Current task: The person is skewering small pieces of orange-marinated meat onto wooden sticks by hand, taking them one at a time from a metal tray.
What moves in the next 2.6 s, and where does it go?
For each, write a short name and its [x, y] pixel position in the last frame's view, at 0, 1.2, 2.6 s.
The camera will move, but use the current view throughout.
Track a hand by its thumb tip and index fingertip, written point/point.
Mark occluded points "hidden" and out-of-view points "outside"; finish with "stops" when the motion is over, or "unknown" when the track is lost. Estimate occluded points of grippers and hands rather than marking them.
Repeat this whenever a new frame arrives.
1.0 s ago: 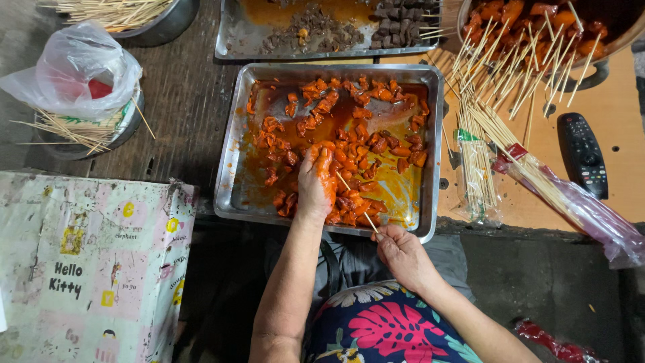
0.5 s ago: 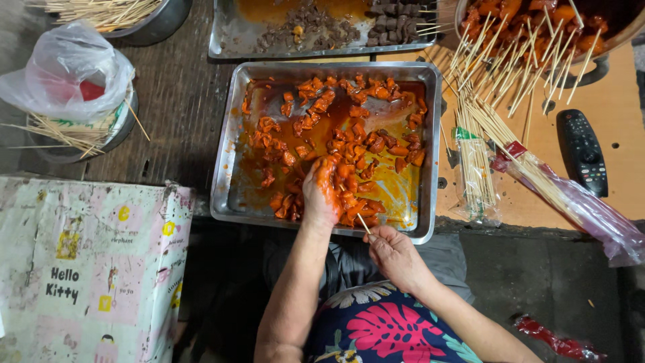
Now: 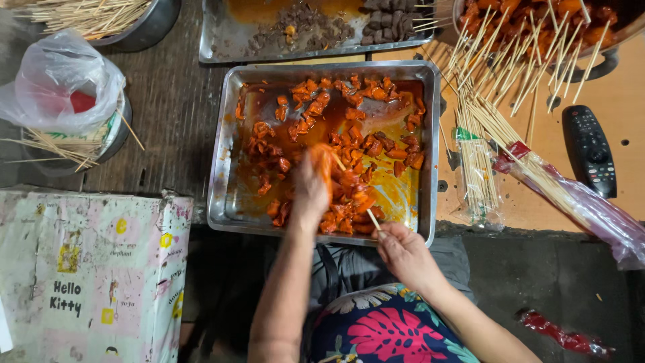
wooden skewer with marinated meat: [358, 195] [356, 197] [390, 190]
left hand: [324, 155]/[328, 153] [314, 141]/[320, 133] [288, 108]/[286, 109]
right hand: [380, 234]/[373, 240] [383, 236]/[377, 243] [411, 226]/[403, 225]

